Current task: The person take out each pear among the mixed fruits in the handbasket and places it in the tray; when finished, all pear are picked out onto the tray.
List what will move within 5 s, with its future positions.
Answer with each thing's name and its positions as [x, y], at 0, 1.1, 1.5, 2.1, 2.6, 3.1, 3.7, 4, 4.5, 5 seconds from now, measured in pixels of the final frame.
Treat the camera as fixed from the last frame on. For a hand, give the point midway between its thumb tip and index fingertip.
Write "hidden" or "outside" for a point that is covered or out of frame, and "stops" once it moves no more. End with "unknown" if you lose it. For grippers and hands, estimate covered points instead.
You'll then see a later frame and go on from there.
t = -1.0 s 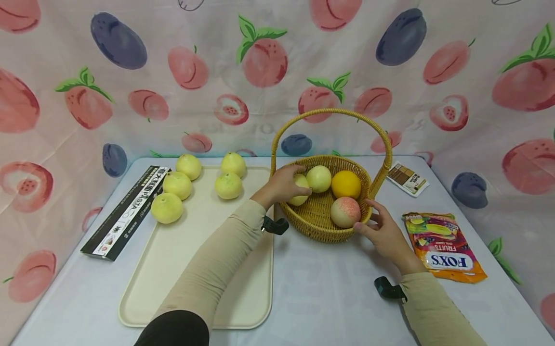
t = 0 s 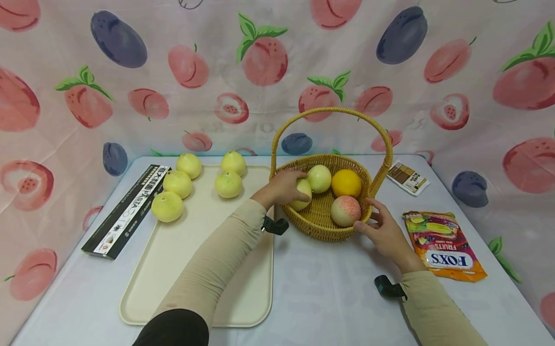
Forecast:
yellow-green pear: [300, 193] [304, 194] [302, 186] [290, 191] [262, 193] [238, 196] [226, 204] [222, 207] stops
left hand: [311, 187] [314, 189] [312, 181] [298, 185] [269, 187] [244, 190] [232, 197] [228, 200] stops

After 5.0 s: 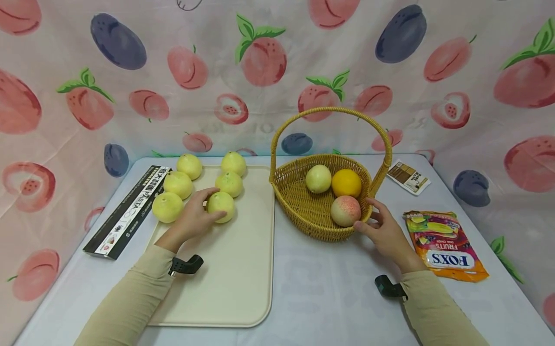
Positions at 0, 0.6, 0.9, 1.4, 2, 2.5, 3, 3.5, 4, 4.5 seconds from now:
left hand: [224, 200] [224, 200] [225, 195] [244, 192] [280, 192] [310, 185] [323, 179] [327, 179] stops

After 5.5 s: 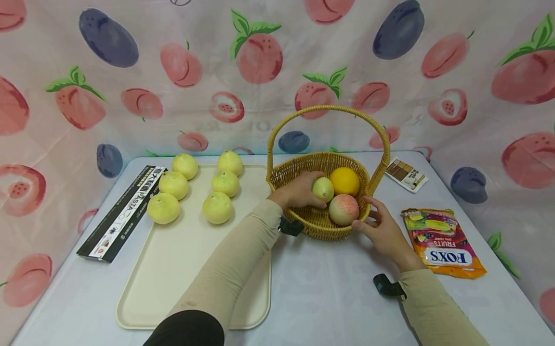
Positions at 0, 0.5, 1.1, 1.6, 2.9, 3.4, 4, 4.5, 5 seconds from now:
yellow-green pear: [323, 190] [321, 192] [315, 183] [299, 189] [223, 211] [198, 218] [185, 223] [186, 229] [186, 229]
left hand: [327, 190] [325, 188] [321, 180] [301, 184] [223, 207] [198, 212] [185, 218] stops

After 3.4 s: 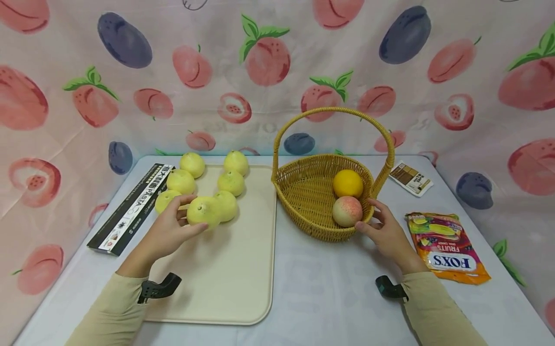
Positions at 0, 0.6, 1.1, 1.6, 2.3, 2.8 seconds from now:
yellow-green pear: [204, 214] [191, 220] [193, 226] [192, 226] [191, 220] [194, 215]
left hand: [204, 209] [191, 215] [193, 221] [192, 219] [186, 215] [189, 211]

